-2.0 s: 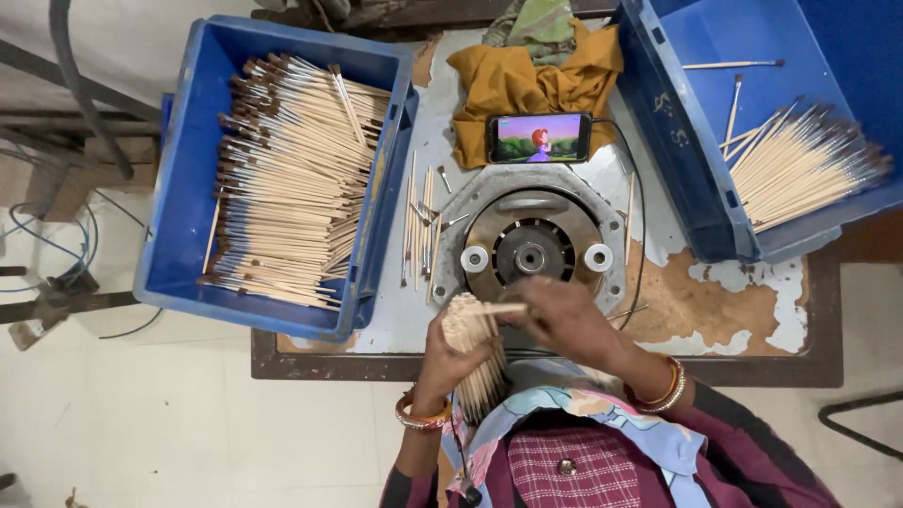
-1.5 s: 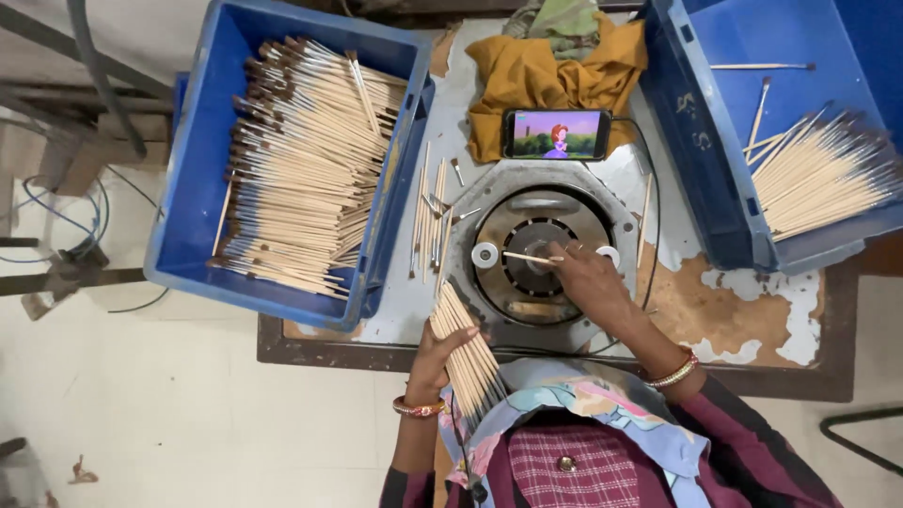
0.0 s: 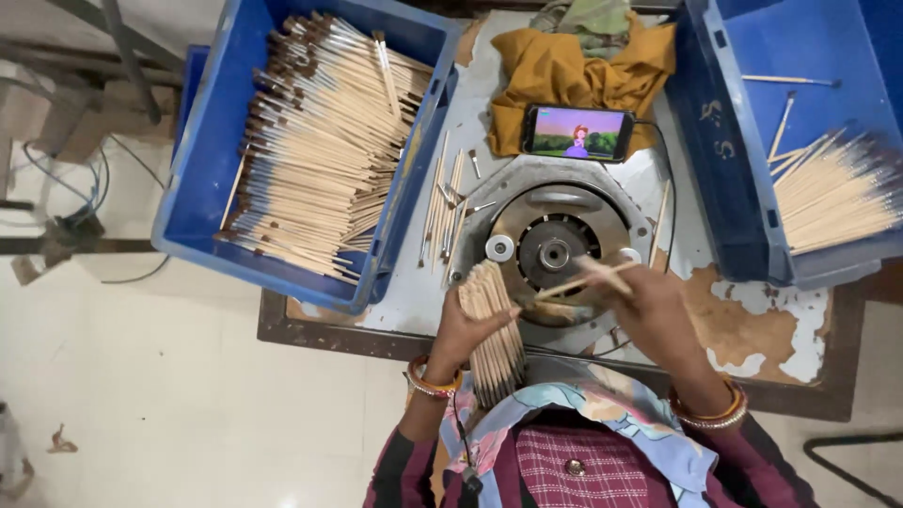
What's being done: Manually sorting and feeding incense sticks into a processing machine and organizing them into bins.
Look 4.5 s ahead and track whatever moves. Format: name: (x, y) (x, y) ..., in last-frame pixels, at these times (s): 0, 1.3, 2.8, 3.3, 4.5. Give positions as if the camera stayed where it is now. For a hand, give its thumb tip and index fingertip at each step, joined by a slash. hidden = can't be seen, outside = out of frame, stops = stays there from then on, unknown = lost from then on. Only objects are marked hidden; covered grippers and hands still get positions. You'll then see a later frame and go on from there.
large bundle of wooden-handled brushes: (492, 332) (497, 343) (493, 344) (505, 347) (496, 336)
small bunch of wooden-handled brushes: (621, 284) (594, 273) (581, 266) (585, 267) (602, 270)
left hand: (512, 313)/(496, 283) (509, 320)/(499, 302) (503, 326)/(491, 308) (507, 316)/(506, 304) (509, 319)/(503, 297)
right hand: (579, 298)/(571, 284) (574, 273)/(568, 254) (588, 272)/(574, 252) (598, 268)/(587, 245) (587, 272)/(586, 244)

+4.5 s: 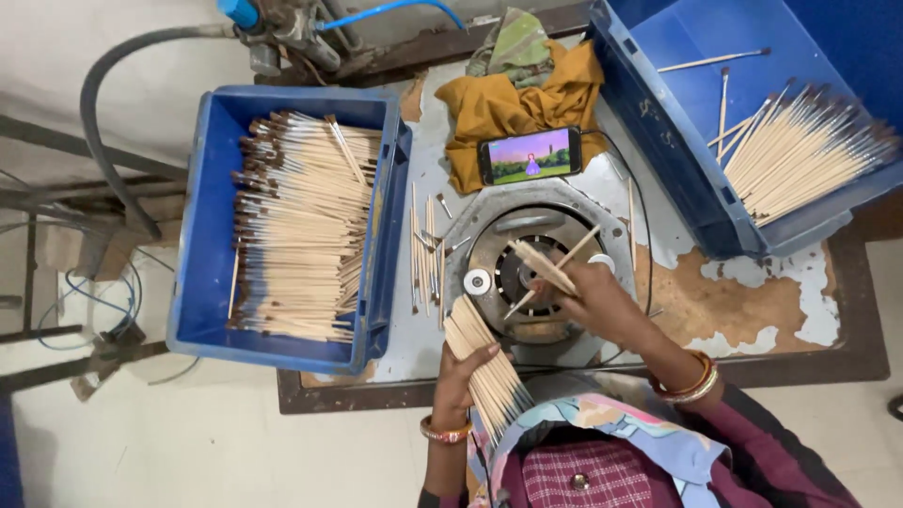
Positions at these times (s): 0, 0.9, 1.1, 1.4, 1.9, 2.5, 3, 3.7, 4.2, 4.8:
large bundle of wooden-handled brushes: (485, 367) (511, 359) (512, 360) (487, 362) (327, 309) (281, 285) hidden hidden hidden hidden
small bunch of wooden-handled brushes: (566, 284) (561, 296) (561, 296) (571, 291) (598, 266) (530, 275) (582, 268) (575, 275) (575, 279) (554, 352)
left hand: (493, 348)/(485, 328) (529, 355)/(516, 328) (531, 356)/(516, 328) (492, 341)/(481, 319) (314, 279)/(306, 268) (311, 269)/(312, 253) (531, 316)/(539, 307) (543, 322)/(549, 308) (551, 325)/(552, 309) (578, 354)/(587, 328)
right hand: (552, 288)/(545, 262) (527, 300)/(535, 305) (526, 300)/(534, 300) (537, 294)/(548, 302) (571, 266)/(569, 262) (527, 274)/(526, 265) (547, 273)/(562, 287) (547, 279)/(547, 279) (547, 279)/(549, 286) (593, 381)/(586, 362)

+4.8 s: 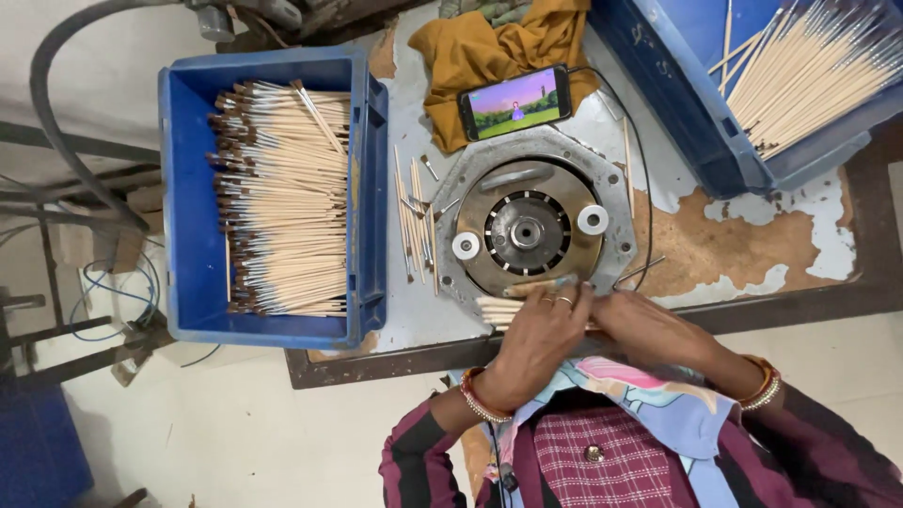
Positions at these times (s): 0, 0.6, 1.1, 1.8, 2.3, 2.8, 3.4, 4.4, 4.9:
small bunch of wooden-handled brushes: (550, 315) (550, 299) (552, 306) (561, 310) stops
left hand: (572, 317)/(580, 290) (571, 302)/(583, 295) (563, 326)/(578, 302) (572, 335)/(589, 311) (578, 335)/(589, 327) (576, 332)/(590, 324) (587, 335)/(592, 321) (592, 339)/(596, 327) (595, 345)/(595, 332)
right hand: (594, 339)/(587, 320) (531, 262)/(515, 236) (561, 309)/(550, 284) (572, 321)/(561, 289) (571, 314)/(564, 302) (572, 313)/(575, 295) (582, 274)/(579, 272) (583, 279)/(585, 282) (581, 292)/(586, 289)

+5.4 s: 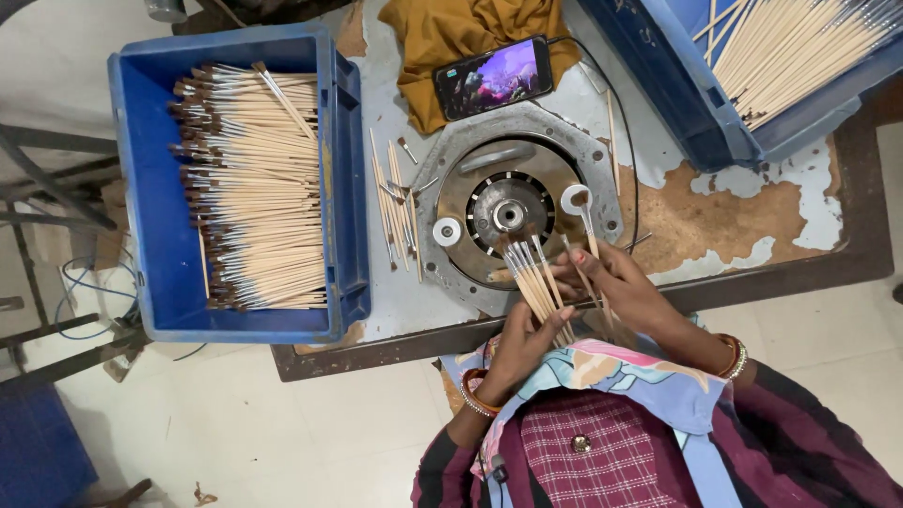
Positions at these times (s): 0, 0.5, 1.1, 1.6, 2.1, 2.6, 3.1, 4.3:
small bunch of wooden-handled brushes: (549, 288) (565, 279) (570, 276) (568, 277) (569, 277) (567, 279) (565, 271) hidden
left hand: (568, 310)/(569, 282) (568, 293)/(570, 266) (571, 305)/(579, 288) (568, 301)/(572, 285) (571, 304)/(578, 296) (576, 311)/(581, 303) (577, 309)/(568, 289) (233, 304)/(214, 296)
right hand: (583, 253)/(561, 260) (568, 257)/(570, 237) (567, 285)/(562, 256) (572, 276)/(557, 264) (583, 248)/(577, 249) (577, 252)/(591, 264) (584, 243)/(565, 244) (751, 81)/(747, 73)

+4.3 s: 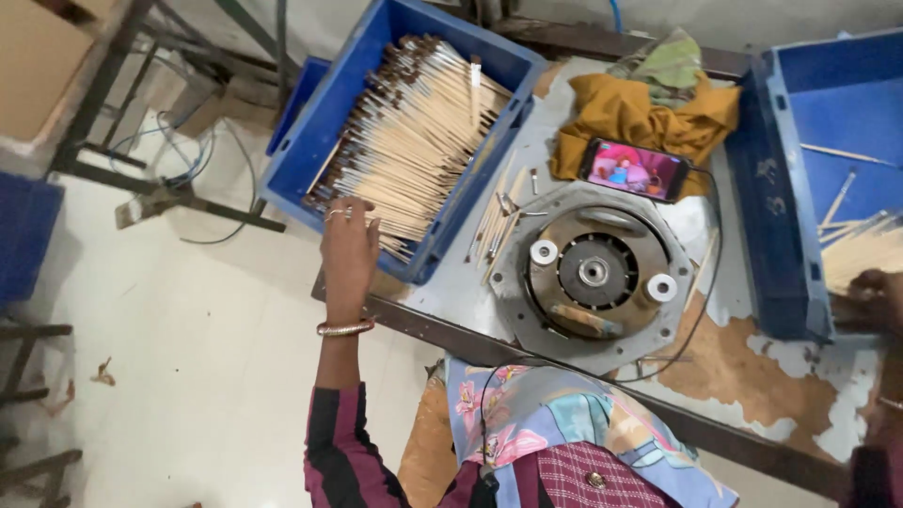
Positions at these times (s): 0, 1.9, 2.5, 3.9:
large bundle of wooden-handled brushes: hidden (407, 100) (354, 152) (532, 324)
left hand: (377, 223)/(370, 207) (433, 108)/(416, 75) (350, 126)/(339, 125) (531, 290)/(534, 284)
right hand: (842, 290)/(839, 282) (879, 254)/(876, 253) (883, 245)/(885, 248) (712, 251)/(700, 249)

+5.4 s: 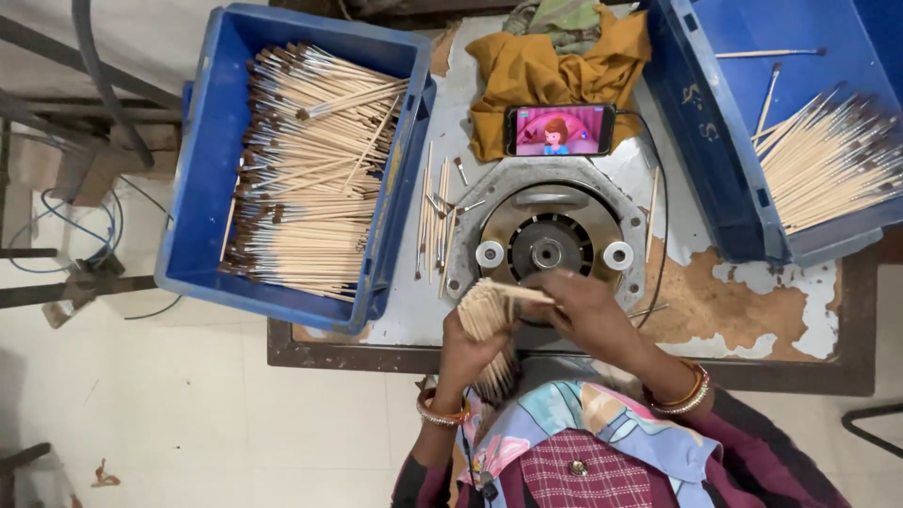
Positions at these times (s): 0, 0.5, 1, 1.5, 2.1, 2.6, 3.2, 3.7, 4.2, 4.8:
large bundle of wooden-handled brushes: (488, 339) (482, 346) (490, 336) (492, 339) (483, 342) (506, 350) (484, 343) (487, 326) (489, 348) (481, 354)
small bunch of wooden-handled brushes: (547, 298) (565, 264) (588, 294) (579, 269) (558, 259) (550, 323) (559, 263) (606, 273) (571, 286) (562, 265)
left hand: (511, 326)/(499, 303) (484, 324)/(479, 311) (512, 316)/(502, 298) (502, 324)/(494, 309) (486, 323)/(484, 313) (531, 342)/(529, 305) (485, 324)/(477, 309) (509, 315)/(496, 291) (504, 328)/(498, 312) (491, 335)/(483, 321)
right hand: (553, 296)/(540, 283) (565, 268)/(561, 253) (563, 313)/(554, 296) (563, 274)/(554, 256) (564, 266)/(554, 244) (548, 333)/(535, 309) (570, 265)/(562, 245) (579, 296)/(578, 275) (562, 282)/(548, 257) (567, 263)/(559, 244)

